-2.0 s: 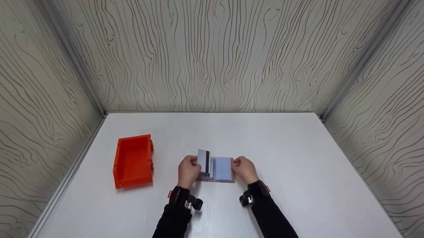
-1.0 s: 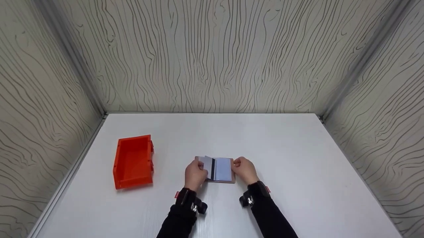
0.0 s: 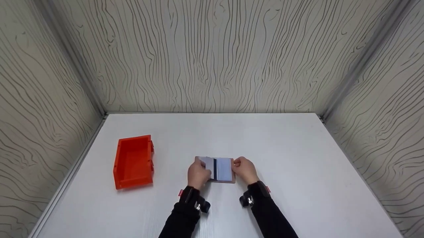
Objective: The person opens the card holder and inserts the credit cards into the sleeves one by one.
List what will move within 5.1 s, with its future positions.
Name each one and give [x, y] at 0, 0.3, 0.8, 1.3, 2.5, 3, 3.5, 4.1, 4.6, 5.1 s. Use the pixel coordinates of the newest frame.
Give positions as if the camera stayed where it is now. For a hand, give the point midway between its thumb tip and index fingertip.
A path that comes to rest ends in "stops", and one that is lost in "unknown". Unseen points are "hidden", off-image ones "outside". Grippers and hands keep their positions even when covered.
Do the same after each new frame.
silver credit card with black stripe: [211, 168] [213, 168] [210, 168] [211, 168] [222, 168] stops
left hand: [210, 175] [211, 175] [210, 174] [211, 175] [219, 176] [218, 175] [205, 167] [198, 168] [199, 170] [201, 167]

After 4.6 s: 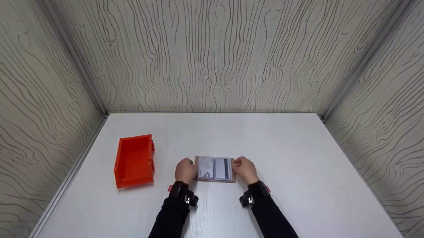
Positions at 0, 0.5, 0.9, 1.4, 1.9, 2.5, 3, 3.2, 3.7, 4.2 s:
tan leather card holder: [215, 169] [215, 169] [215, 169] [218, 169] [223, 167] stops
left hand: [200, 170] [202, 167] [205, 164] [218, 164] [225, 171] [225, 174] stops
right hand: [238, 169] [238, 169] [238, 169] [239, 169] [239, 169] [240, 170] [241, 170] [243, 170] [251, 168] [253, 172]

